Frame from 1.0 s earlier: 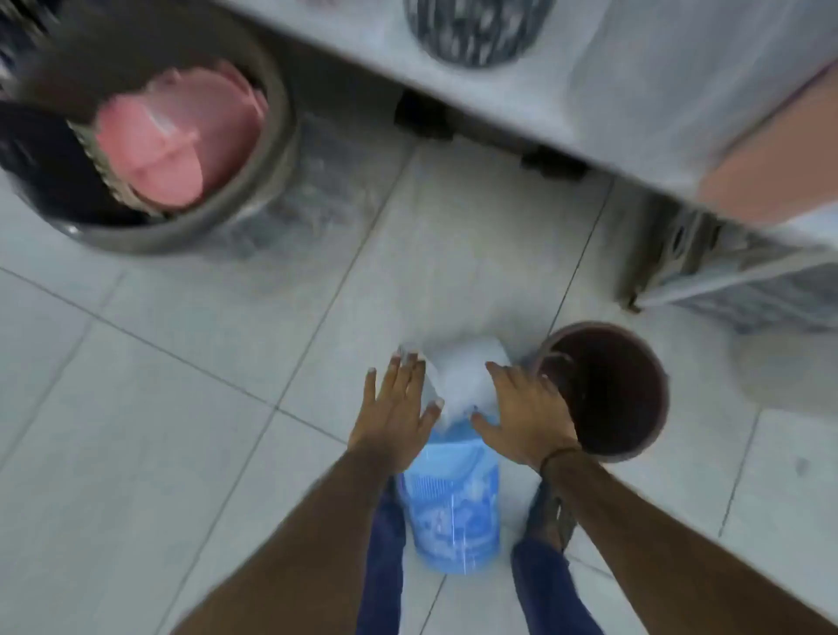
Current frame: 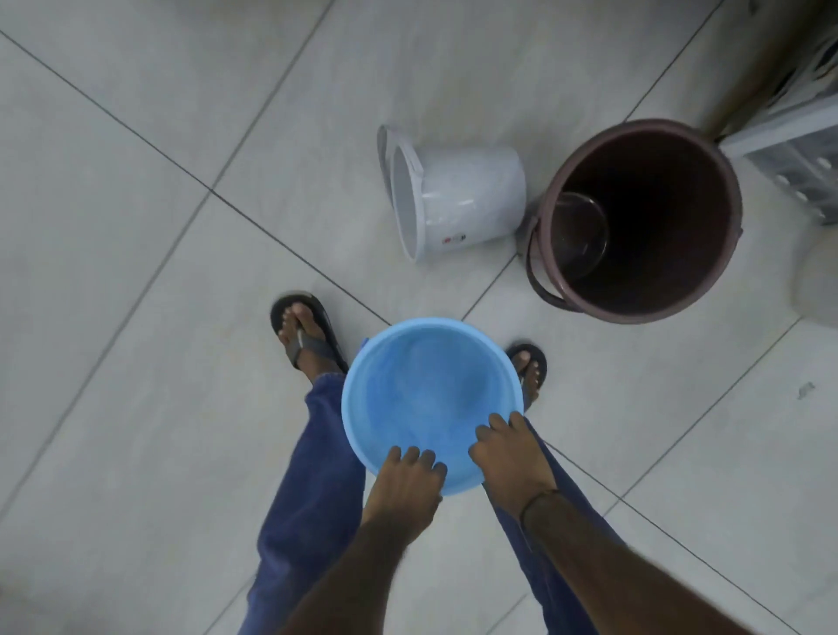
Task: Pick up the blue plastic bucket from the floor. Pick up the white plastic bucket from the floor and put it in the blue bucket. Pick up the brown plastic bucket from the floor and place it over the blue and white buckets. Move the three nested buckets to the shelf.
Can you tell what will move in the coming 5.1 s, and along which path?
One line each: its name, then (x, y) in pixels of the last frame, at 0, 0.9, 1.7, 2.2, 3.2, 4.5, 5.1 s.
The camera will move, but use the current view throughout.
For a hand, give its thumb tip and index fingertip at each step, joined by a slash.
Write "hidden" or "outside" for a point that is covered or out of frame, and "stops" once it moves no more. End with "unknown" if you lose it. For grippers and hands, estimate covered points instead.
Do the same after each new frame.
blue plastic bucket: (432, 403) (442, 406) (442, 406) (442, 406) (442, 406) (803, 285) (626, 252)
white plastic bucket: (457, 199) (455, 214) (414, 239) (418, 207) (442, 386) (668, 268) (576, 263)
brown plastic bucket: (635, 223) (635, 223) (635, 223) (635, 223) (635, 223) hidden (625, 248)
left hand: (433, 488)/(430, 473) (429, 233)/(415, 233) (376, 287)/(388, 283) (349, 297)/(373, 292) (389, 443)/(384, 408) (723, 172)/(698, 170) (581, 194)/(548, 221)
right hand: (494, 464)/(485, 459) (414, 177)/(388, 166) (449, 268)/(437, 258) (490, 266)/(477, 279) (472, 460)/(482, 442) outside (713, 265)/(716, 261)

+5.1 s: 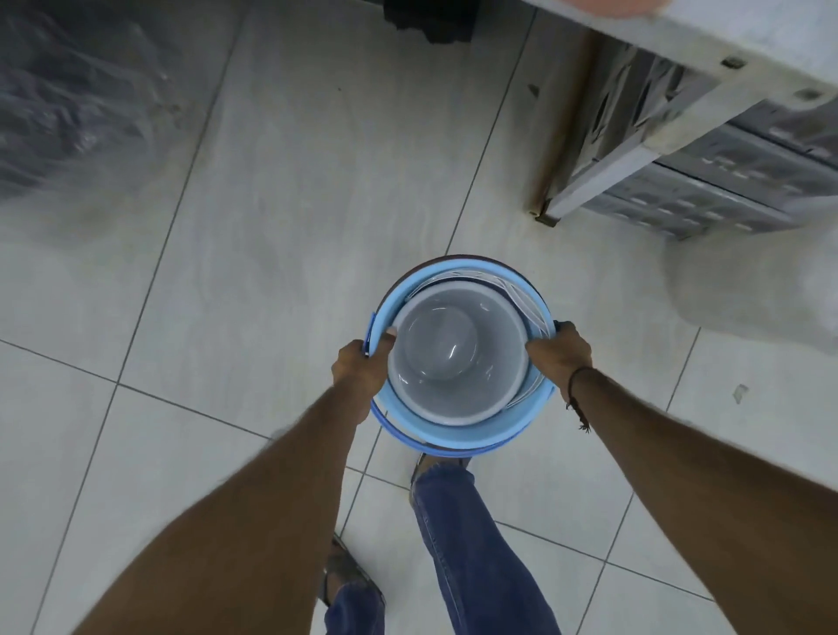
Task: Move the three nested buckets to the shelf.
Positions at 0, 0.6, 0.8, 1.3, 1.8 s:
blue plastic bucket: (462, 356) (165, 474) hidden hidden hidden
white plastic bucket: (457, 351) (9, 588) hidden hidden hidden
brown plastic bucket: (462, 351) (169, 567) hidden hidden hidden
right hand: (536, 350)/(546, 339) (302, 542)/(483, 460) unknown

